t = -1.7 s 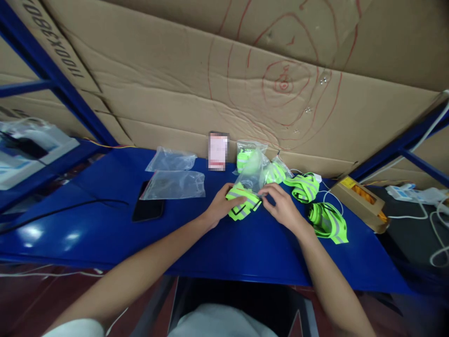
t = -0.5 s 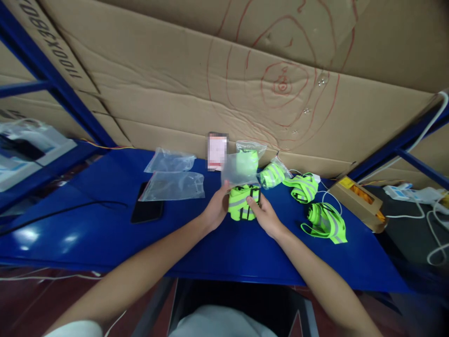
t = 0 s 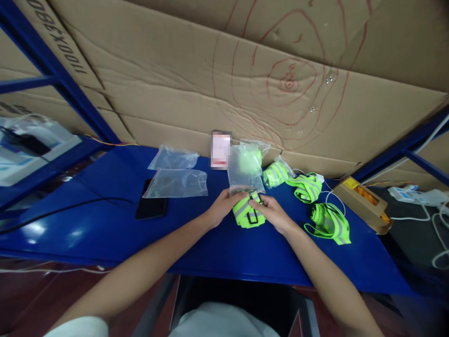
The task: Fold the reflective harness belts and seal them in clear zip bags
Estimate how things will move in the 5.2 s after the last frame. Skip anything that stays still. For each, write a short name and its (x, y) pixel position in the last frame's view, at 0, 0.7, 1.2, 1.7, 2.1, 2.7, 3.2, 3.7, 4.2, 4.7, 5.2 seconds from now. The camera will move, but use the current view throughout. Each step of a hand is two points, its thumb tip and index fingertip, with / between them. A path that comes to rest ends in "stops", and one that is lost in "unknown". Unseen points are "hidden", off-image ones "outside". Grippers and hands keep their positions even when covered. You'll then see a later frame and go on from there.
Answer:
folded neon green reflective harness belt: (248, 211) (248, 215) (253, 209) (251, 206) (249, 194) (248, 192) (246, 192) (245, 182) (245, 195) (241, 214) (244, 220)
clear zip bag: (246, 169) (245, 173) (240, 183) (239, 181) (229, 177) (233, 181) (236, 176) (242, 174) (247, 195) (242, 209) (244, 214)
left hand: (248, 193)/(252, 189) (252, 198)/(255, 190) (249, 192)/(253, 192) (255, 201)/(256, 194) (244, 186)/(247, 182) (248, 192)/(256, 189) (251, 199)/(254, 198) (253, 199)/(255, 194) (261, 249)/(271, 234) (248, 194)/(247, 190) (240, 187)/(244, 187)
right hand: (251, 202)/(247, 203) (248, 207)/(249, 210) (252, 205)/(250, 200) (252, 201)/(257, 201) (250, 201)/(250, 189) (252, 196)/(249, 188) (247, 204)/(249, 209) (253, 199)/(259, 191) (262, 195)/(266, 195) (267, 187)/(255, 200) (264, 194)/(259, 189)

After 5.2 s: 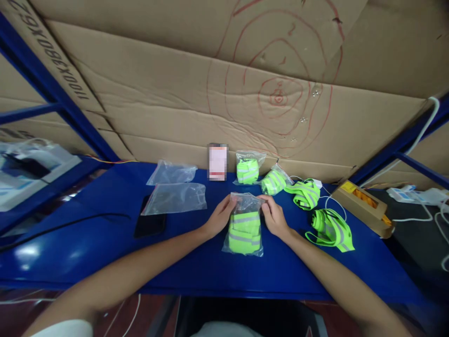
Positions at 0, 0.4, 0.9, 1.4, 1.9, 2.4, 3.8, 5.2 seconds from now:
folded neon green reflective harness belt: (245, 232) (243, 230) (239, 232) (238, 238) (226, 264) (224, 263) (226, 247) (230, 237)
clear zip bag: (244, 226) (243, 225) (239, 227) (237, 233) (229, 258) (229, 259) (229, 244) (230, 233)
left hand: (238, 198)/(243, 198) (237, 198)/(242, 198) (237, 195)/(241, 200) (243, 214)/(246, 199) (252, 233)/(256, 217) (253, 232)/(256, 224) (244, 208)/(241, 214) (234, 197)/(235, 204)
right hand: (263, 204)/(258, 199) (261, 201)/(256, 202) (261, 201)/(260, 205) (259, 206)/(259, 210) (246, 221)/(247, 212) (249, 215)/(245, 215) (250, 218)/(246, 211) (253, 215)/(252, 215)

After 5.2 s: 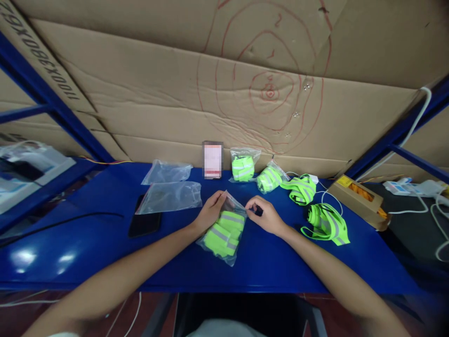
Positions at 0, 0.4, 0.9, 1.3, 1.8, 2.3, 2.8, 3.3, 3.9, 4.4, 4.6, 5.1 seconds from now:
folded neon green reflective harness belt: (224, 234) (225, 236) (225, 237) (224, 243) (226, 240) (226, 242) (227, 242) (227, 241) (226, 242) stops
clear zip bag: (224, 229) (226, 231) (226, 231) (227, 237) (227, 235) (228, 237) (228, 238) (227, 237) (227, 239) (227, 240) stops
left hand: (228, 193)/(230, 201) (231, 196)/(232, 203) (230, 196)/(232, 203) (232, 199)/(237, 202) (233, 199)/(234, 204) (234, 200)/(233, 203) (234, 200)/(233, 204) (236, 204)/(235, 207) (239, 209)/(239, 211) (241, 212)/(239, 213) (241, 214)/(240, 215) (241, 216)/(240, 215)

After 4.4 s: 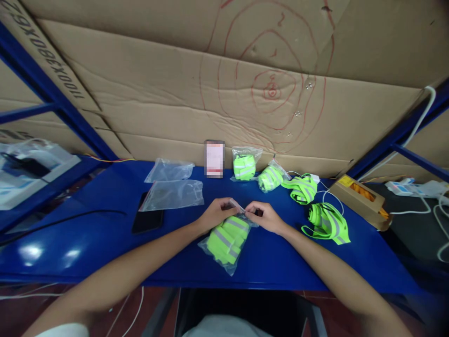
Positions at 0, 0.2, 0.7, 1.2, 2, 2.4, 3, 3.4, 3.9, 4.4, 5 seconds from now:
folded neon green reflective harness belt: (227, 241) (227, 242) (227, 242) (228, 239) (228, 231) (228, 233) (228, 241) (227, 245) (230, 241) (243, 224) (273, 157)
clear zip bag: (228, 237) (228, 238) (227, 239) (228, 237) (228, 227) (228, 228) (228, 237) (228, 240) (230, 237) (243, 220) (274, 153)
left hand: (242, 209)/(241, 210) (243, 212)/(241, 213) (242, 213)/(241, 212) (240, 209)/(237, 209) (237, 201)/(236, 202) (239, 204)/(238, 206) (242, 211)/(241, 211) (243, 214)/(240, 216) (238, 205)/(242, 210) (240, 216)/(244, 197) (270, 157)/(267, 136)
right hand: (244, 214)/(245, 214) (244, 215)/(244, 215) (243, 215)/(243, 216) (244, 212)/(245, 212) (250, 202)/(250, 205) (248, 206)/(249, 208) (245, 210)/(248, 213) (241, 215)/(246, 218) (244, 212)/(258, 217) (262, 192)/(265, 202) (279, 184)/(272, 190)

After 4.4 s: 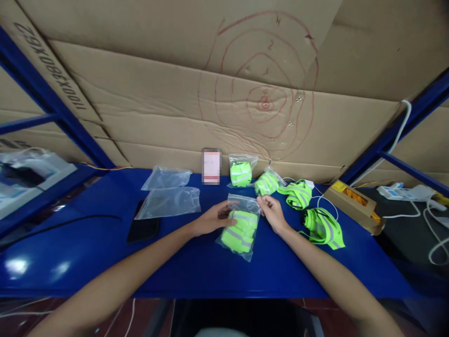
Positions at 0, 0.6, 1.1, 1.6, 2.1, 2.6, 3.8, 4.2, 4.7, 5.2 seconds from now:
folded neon green reflective harness belt: (240, 231) (268, 165) (263, 165) stops
clear zip bag: (240, 227) (269, 161) (265, 161) stops
loose neon green reflective harness belt: (297, 195) (297, 195) (297, 190) (294, 201) (255, 205) (254, 209) (252, 229) (250, 231) (249, 230) (223, 263)
left hand: (237, 223)/(241, 204) (265, 165)/(262, 145) (256, 203)/(265, 192) (238, 216)/(243, 211) (241, 216)/(238, 196) (241, 215)/(235, 198) (239, 213)/(239, 199) (243, 218)/(240, 200) (231, 202)/(233, 196) (238, 217)/(239, 233)
right hand: (258, 199)/(261, 209) (274, 191)/(268, 197) (275, 196)/(280, 183) (287, 201)/(292, 192) (261, 197)/(258, 197) (265, 197)/(262, 198) (245, 218)/(242, 214) (243, 220)/(239, 217) (256, 214)/(259, 195) (248, 241)/(236, 216)

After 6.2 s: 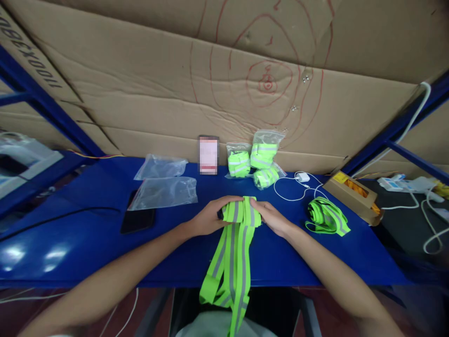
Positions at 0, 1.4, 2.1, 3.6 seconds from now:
loose neon green reflective harness belt: (235, 243) (237, 243) (234, 252) (230, 254)
left hand: (238, 220)/(243, 199) (236, 204)/(234, 187) (236, 214)/(237, 209) (235, 216)/(238, 211)
right hand: (252, 198)/(241, 208) (246, 211)/(246, 191) (239, 219)/(236, 199) (251, 212)/(235, 201)

